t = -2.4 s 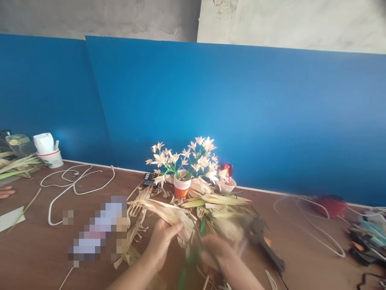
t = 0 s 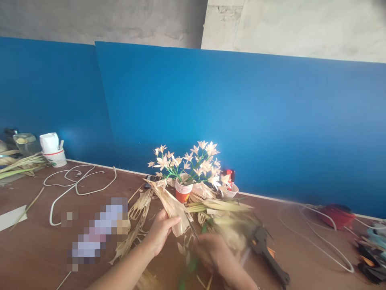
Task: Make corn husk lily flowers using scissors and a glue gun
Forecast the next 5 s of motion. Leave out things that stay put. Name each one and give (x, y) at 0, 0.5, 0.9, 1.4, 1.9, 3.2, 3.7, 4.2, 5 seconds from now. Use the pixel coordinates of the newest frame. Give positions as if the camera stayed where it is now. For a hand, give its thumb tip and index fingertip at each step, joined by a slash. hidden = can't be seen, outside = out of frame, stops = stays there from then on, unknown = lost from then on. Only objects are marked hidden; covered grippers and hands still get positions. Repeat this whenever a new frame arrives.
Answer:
left hand: (183, 217)/(181, 209) (183, 219)/(183, 210) (183, 220)/(183, 211) (182, 223)/(182, 213) (181, 226)/(181, 216) (183, 215)/(182, 212) (183, 214)/(182, 211) (182, 213)/(182, 211) (180, 212)/(182, 210)
right hand: (193, 242)/(195, 256) (193, 246)/(196, 252) (192, 246)/(195, 255) (194, 246)/(199, 261) (194, 248)/(201, 264) (198, 266)/(197, 269) (200, 264)/(204, 271) (201, 262)/(206, 268) (199, 258)/(198, 262)

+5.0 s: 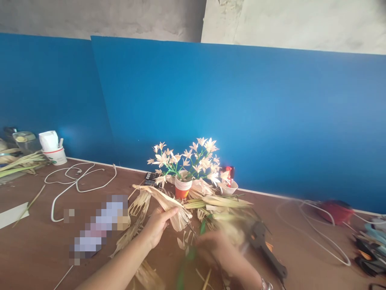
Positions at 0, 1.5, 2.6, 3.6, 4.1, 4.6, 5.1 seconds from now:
pale dried corn husk: (167, 202) (165, 207) (166, 207) (169, 210) (169, 201) (173, 205) (175, 207)
left hand: (179, 208)/(181, 206) (181, 210)/(182, 208) (180, 209)/(181, 207) (184, 215)/(185, 213) (179, 209)/(179, 208) (182, 215)/(182, 214) (183, 218)/(182, 217)
right hand: (198, 252)/(197, 256) (194, 246)/(196, 252) (197, 250)/(194, 250) (195, 248)/(192, 249) (202, 251)/(200, 251) (201, 253)/(201, 256) (202, 255)/(202, 260)

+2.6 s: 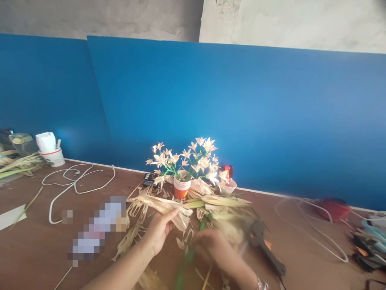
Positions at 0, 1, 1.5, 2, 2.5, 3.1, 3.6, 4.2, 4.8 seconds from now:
pale dried corn husk: (165, 207) (168, 210) (168, 201) (172, 205) (174, 207) stops
left hand: (179, 209)/(180, 206) (183, 215)/(184, 213) (178, 209)/(178, 208) (181, 215)/(181, 214) (182, 217)/(181, 217) stops
right hand: (196, 249)/(193, 249) (195, 248)/(192, 249) (201, 250)/(200, 250) (201, 252)/(200, 255) (201, 254)/(202, 260) (202, 256)/(201, 258) (203, 256)/(206, 264) (203, 256)/(203, 260) (200, 251)/(206, 263)

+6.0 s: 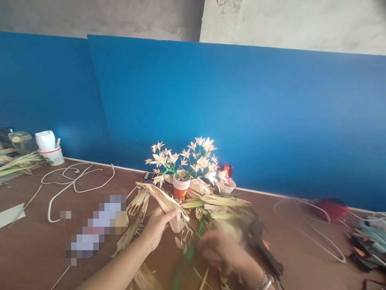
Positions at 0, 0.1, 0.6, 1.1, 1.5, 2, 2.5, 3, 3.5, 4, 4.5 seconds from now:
pale dried corn husk: (165, 202) (162, 203) (165, 206) (161, 206) (165, 207) (169, 203) (169, 205) (169, 204) (170, 205) (172, 208) (173, 209)
left hand: (179, 210)/(178, 209) (177, 207)/(176, 208) (183, 217)/(180, 211) (179, 211)/(177, 208) (185, 219)/(182, 216) (182, 221)/(180, 213) (183, 221)/(181, 213) (182, 222)/(180, 214) (181, 225)/(179, 217) (181, 229)/(180, 219) (184, 233)/(184, 222)
right hand: (200, 252)/(199, 249) (199, 251)/(199, 251) (198, 248)/(198, 247) (195, 250)/(194, 247) (195, 242)/(194, 246) (194, 247)/(193, 247) (191, 245)/(192, 248) (195, 239)/(194, 248) (195, 242)/(200, 256) (201, 250)/(202, 255) (203, 254)/(204, 259)

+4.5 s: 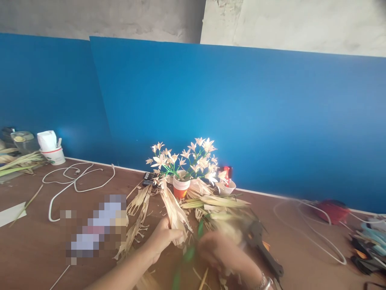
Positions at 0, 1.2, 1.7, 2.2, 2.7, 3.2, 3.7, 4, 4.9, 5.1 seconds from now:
pale dried corn husk: (173, 209) (175, 205) (180, 207) (182, 207) (182, 207) (177, 198) (178, 199) (177, 200) (177, 199) (179, 202)
left hand: (184, 234)/(184, 222) (183, 228)/(182, 220) (182, 234)/(185, 225) (183, 235)/(188, 220) (182, 235)/(187, 217) (180, 223)/(183, 210) (182, 223)/(183, 209) (183, 224)/(184, 210) stops
right hand: (203, 254)/(203, 260) (193, 249)/(192, 251) (195, 251)/(193, 251) (196, 249)/(194, 251) (194, 247)/(197, 257) (196, 253)/(194, 252) (194, 247)/(192, 250) (197, 255)/(194, 253) (200, 252)/(198, 256) (198, 253)/(195, 252)

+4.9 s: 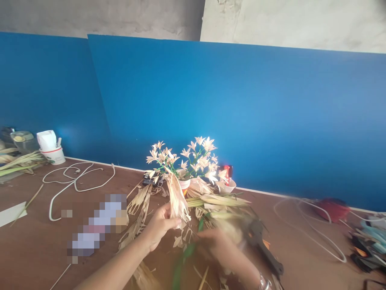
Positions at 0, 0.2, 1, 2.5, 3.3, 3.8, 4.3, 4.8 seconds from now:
pale dried corn husk: (177, 198) (179, 201) (175, 199) (164, 206) (162, 212) (163, 208) (166, 201) (171, 207)
left hand: (183, 222)/(184, 209) (184, 223)/(185, 211) (185, 223)/(183, 210) (180, 210)/(180, 209) (177, 210)/(179, 211) (177, 210)/(179, 210) (177, 206)/(177, 207) (181, 213)/(182, 211)
right hand: (200, 251)/(198, 255) (198, 251)/(195, 250) (196, 249)/(194, 249) (197, 248)/(191, 247) (197, 247)/(195, 253) (197, 249)/(194, 253) (200, 251)/(200, 251) (201, 254)/(200, 258)

